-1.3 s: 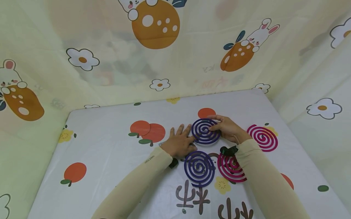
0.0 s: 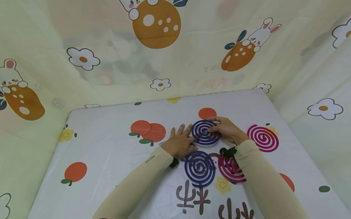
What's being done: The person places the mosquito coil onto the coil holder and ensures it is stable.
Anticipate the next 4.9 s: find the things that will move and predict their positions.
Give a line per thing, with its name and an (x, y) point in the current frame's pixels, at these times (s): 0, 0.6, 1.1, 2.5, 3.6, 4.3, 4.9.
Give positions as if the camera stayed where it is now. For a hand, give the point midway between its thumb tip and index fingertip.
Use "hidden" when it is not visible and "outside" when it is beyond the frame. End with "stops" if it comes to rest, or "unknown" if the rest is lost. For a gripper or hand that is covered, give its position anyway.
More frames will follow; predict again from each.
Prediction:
purple mosquito coil: (206, 132) (206, 133) (207, 133) (213, 130) stops
right hand: (211, 124) (211, 124) (212, 124) (219, 122) (224, 126) (225, 125) (237, 118)

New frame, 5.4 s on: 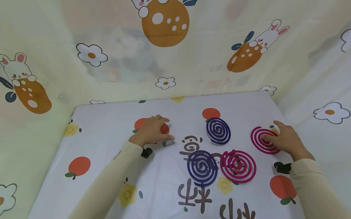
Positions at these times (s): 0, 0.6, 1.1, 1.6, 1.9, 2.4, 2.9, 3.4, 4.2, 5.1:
pink mosquito coil: (266, 140) (264, 140) (263, 139) (264, 139) (264, 139) (264, 140) (263, 140) (260, 140) (259, 140) (252, 133)
small metal coil holder: (168, 143) (169, 142) (170, 141) (169, 141) (169, 141) (172, 141) (176, 140) (180, 138) (188, 136) (191, 137)
left hand: (178, 129) (172, 144) (173, 143) (173, 144) (173, 144) (176, 142) (180, 140) (184, 139) (192, 138) (194, 138)
right hand: (271, 127) (276, 138) (267, 134) (251, 150) (257, 144) (280, 140) (277, 143) (274, 141) (272, 140) (261, 127)

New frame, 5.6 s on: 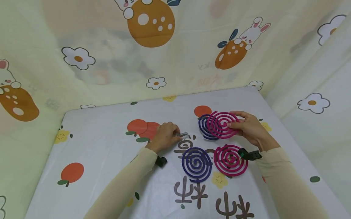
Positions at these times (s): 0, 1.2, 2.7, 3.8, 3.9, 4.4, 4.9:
pink mosquito coil: (223, 125) (193, 126) (179, 131) (177, 133) (177, 132) (175, 134) (174, 134)
left hand: (186, 136) (187, 135) (182, 142) unknown
right hand: (232, 117) (202, 118) (187, 124) (185, 126) (185, 125) (182, 127) (181, 127)

